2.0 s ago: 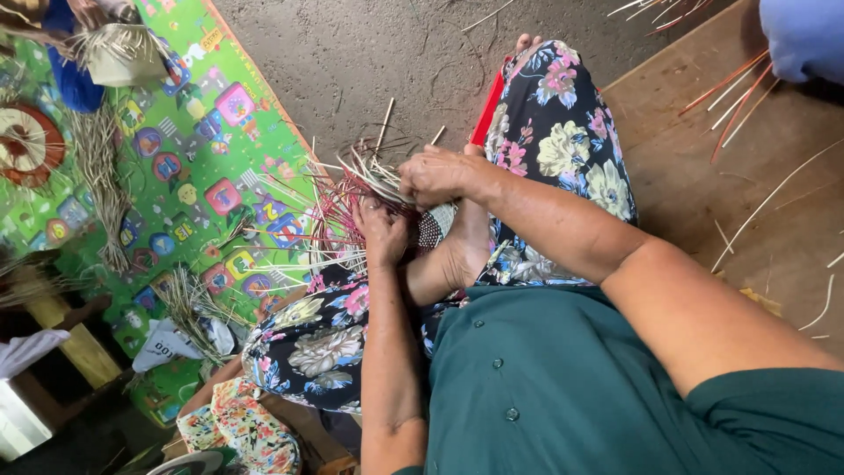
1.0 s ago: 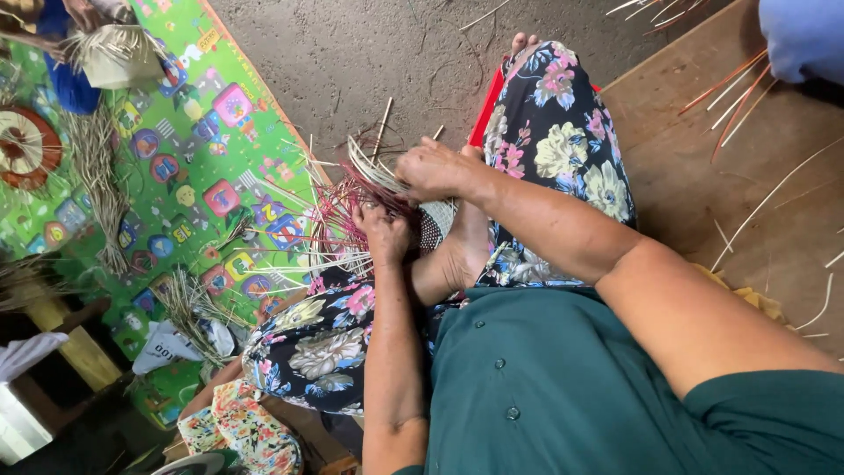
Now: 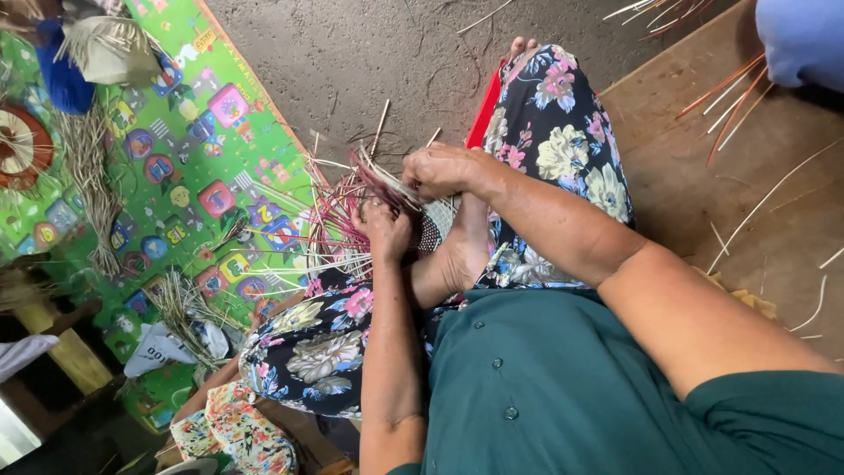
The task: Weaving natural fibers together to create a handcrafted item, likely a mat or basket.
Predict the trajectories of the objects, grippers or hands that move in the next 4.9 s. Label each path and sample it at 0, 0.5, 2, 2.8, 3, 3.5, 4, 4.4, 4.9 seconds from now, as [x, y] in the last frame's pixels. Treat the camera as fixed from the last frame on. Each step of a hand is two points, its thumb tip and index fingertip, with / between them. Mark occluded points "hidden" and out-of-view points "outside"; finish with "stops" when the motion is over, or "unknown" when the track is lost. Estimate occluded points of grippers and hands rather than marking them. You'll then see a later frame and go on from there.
maroon and white woven piece: [419, 227] [419, 225] [417, 226] [362, 244] [362, 244] [390, 234] [397, 219] [392, 221] [405, 219]
bundle of maroon and cream fiber strands: [385, 181] [381, 179] [369, 169] [357, 198] [363, 209] [449, 214] [417, 195] [407, 192] [421, 195]
left hand: [406, 210]/[401, 205] [400, 207]/[397, 209] [409, 190]/[394, 184] [273, 144]/[258, 160] [206, 137]/[200, 148] [380, 167]/[387, 159] [356, 174]/[355, 173] [382, 172]/[375, 161] [406, 176]/[393, 173]
right hand: [422, 194]/[412, 194] [416, 191]/[414, 189] [396, 221]/[404, 197] [447, 222]/[445, 252] [627, 261]/[602, 300] [517, 211]/[550, 201] [399, 170]/[396, 171] [388, 112]/[388, 108] [407, 105]/[423, 99]

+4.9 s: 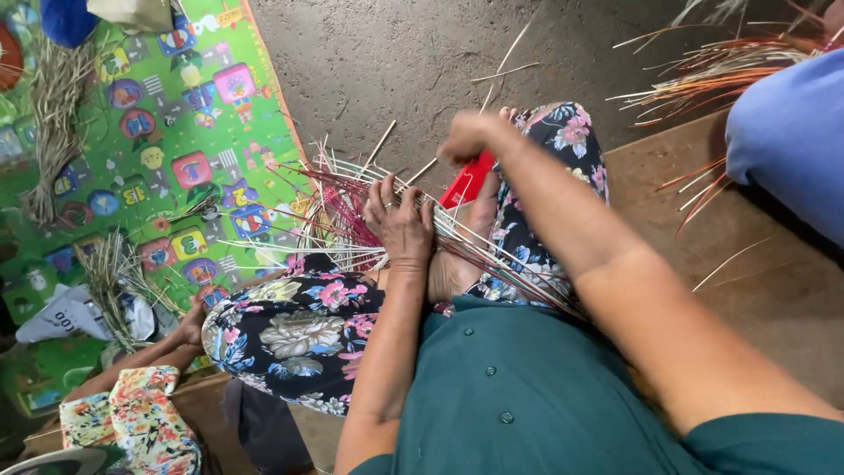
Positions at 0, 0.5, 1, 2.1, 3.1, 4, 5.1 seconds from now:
maroon and white woven piece: [430, 240] [433, 241] [433, 244] [432, 249] [429, 249] [412, 241] [411, 249]
bundle of maroon and cream fiber strands: [439, 224] [441, 227] [443, 225] [443, 228] [441, 227] [420, 211] [423, 216]
left hand: [430, 203]/[420, 196] [433, 204]/[424, 202] [419, 200]/[409, 200] [418, 196]/[407, 204] [416, 196]/[408, 200] [403, 227]/[404, 229] [403, 239]/[404, 235]
right hand: [446, 142]/[460, 142] [426, 189]/[427, 193] [420, 196]/[431, 200] [408, 189]/[423, 196] [403, 181]/[416, 193] [406, 195]/[406, 196] [424, 201]/[422, 196]

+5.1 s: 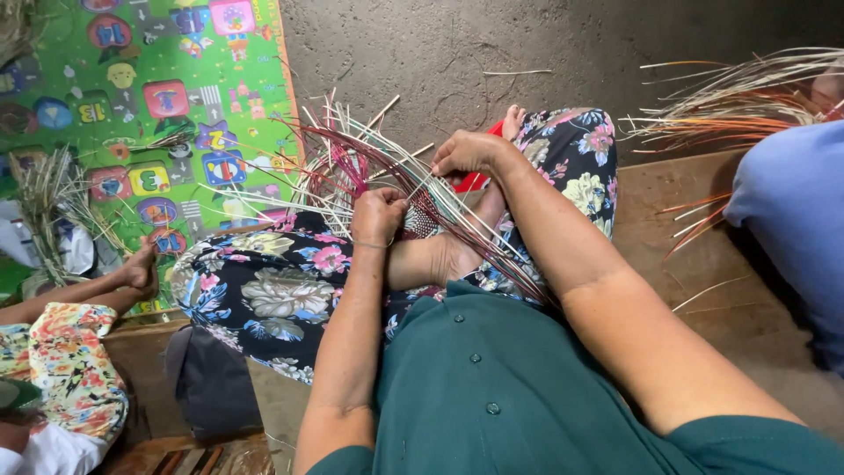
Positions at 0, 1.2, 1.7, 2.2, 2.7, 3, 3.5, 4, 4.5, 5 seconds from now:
bundle of maroon and cream fiber strands: [429, 189] [415, 178] [413, 176] [420, 179] [424, 179] [424, 185] [419, 183] [417, 182] [422, 180] [422, 189]
left hand: [406, 207]/[407, 203] [403, 177]/[401, 184] [370, 193]/[378, 184] [408, 214]/[404, 211] [420, 284]/[414, 279] [201, 226]/[185, 221] [173, 328]/[171, 324] [333, 198]/[334, 190] [415, 197]/[405, 191] [409, 199]/[396, 193]
right hand: [434, 173]/[431, 168] [419, 193]/[409, 177] [416, 197]/[405, 178] [419, 196]/[419, 181] [426, 172]/[425, 170] [422, 171]/[426, 177] [421, 173]/[425, 177] [424, 200]/[413, 177] [427, 193]/[417, 173] [440, 199]/[429, 202]

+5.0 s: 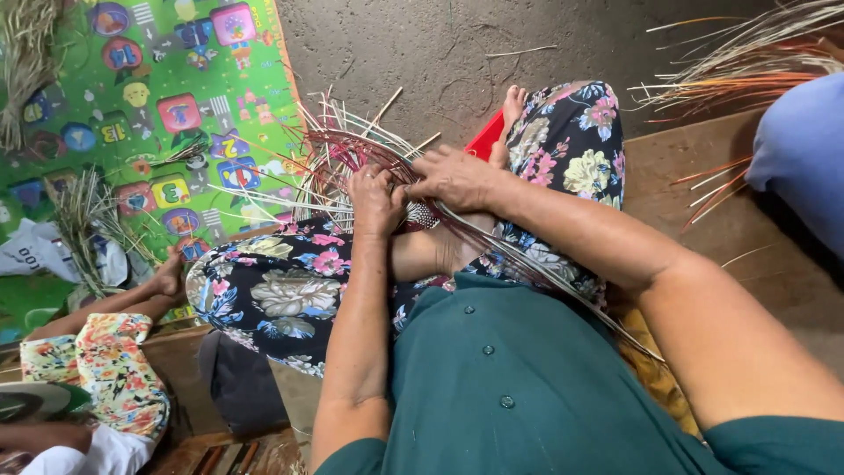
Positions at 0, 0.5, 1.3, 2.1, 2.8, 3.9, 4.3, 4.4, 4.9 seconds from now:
bundle of maroon and cream fiber strands: [415, 178] [384, 148] [379, 148] [382, 162] [386, 146] [380, 152] [386, 157] [383, 158] [380, 163]
left hand: [408, 190]/[394, 186] [408, 193]/[399, 184] [409, 199]/[404, 184] [409, 191]/[398, 183] [414, 194]/[409, 192] [410, 198]/[401, 196] [411, 204]/[400, 201] stops
right hand: [434, 187]/[424, 191] [423, 193]/[422, 180] [411, 190]/[418, 178] [421, 200]/[423, 186] [414, 183]/[422, 176] [410, 191]/[418, 179] [418, 197]/[423, 188] [414, 197]/[420, 188] [416, 204]/[413, 192]

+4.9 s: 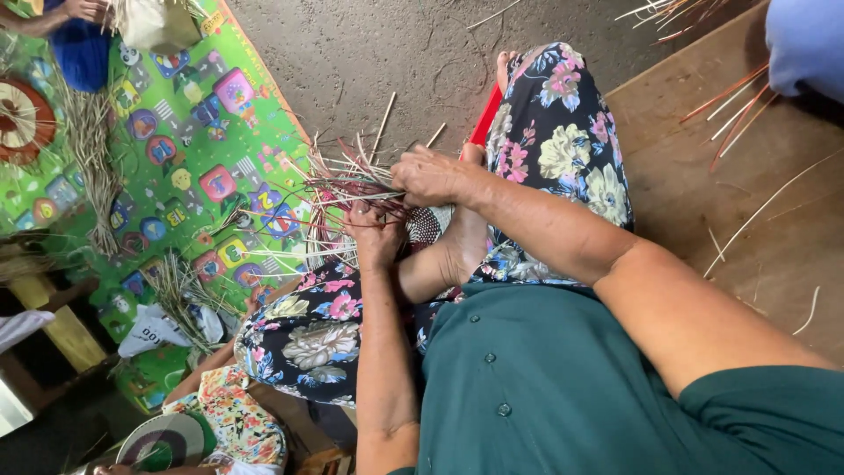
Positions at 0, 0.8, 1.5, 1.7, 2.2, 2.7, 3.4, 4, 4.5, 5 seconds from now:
bundle of maroon and cream fiber strands: [360, 182] [361, 177] [338, 186] [353, 176] [349, 179] [361, 186] [361, 181] [365, 186] stops
right hand: [408, 207]/[403, 195] [396, 198]/[408, 189] [371, 202]/[369, 194] [395, 202]/[397, 192] [393, 198]/[391, 190] [406, 204]/[403, 194] [405, 198]/[404, 192] [409, 206]/[408, 197] [410, 205]/[404, 200] [405, 197]/[406, 188]

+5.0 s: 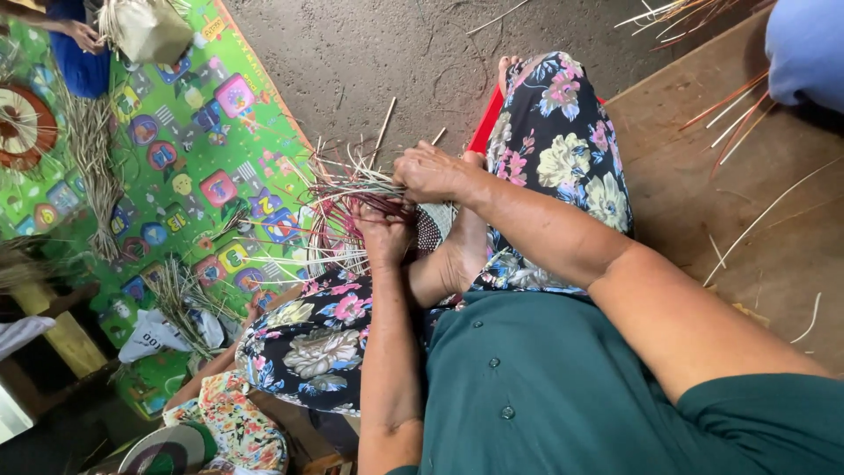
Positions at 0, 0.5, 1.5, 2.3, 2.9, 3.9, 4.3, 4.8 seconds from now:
maroon and white woven piece: [423, 228] [421, 228] [422, 231] [421, 229] [425, 228] [425, 230] [400, 235] [382, 233]
bundle of maroon and cream fiber strands: [367, 185] [348, 187] [367, 186] [368, 184] [369, 182] [363, 184] [345, 179] [323, 142]
left hand: [401, 212]/[396, 201] [410, 206]/[401, 204] [404, 207]/[395, 193] [406, 211]/[398, 204] [400, 207]/[393, 206] [408, 206]/[401, 203] [406, 186]/[401, 177] [397, 175]/[394, 176]
right hand: [405, 198]/[405, 189] [387, 190]/[380, 193] [418, 199]/[412, 198] [414, 189]/[414, 192] [415, 195]/[413, 192] [392, 167]/[398, 178] [392, 219]/[397, 194] [316, 186]/[316, 179]

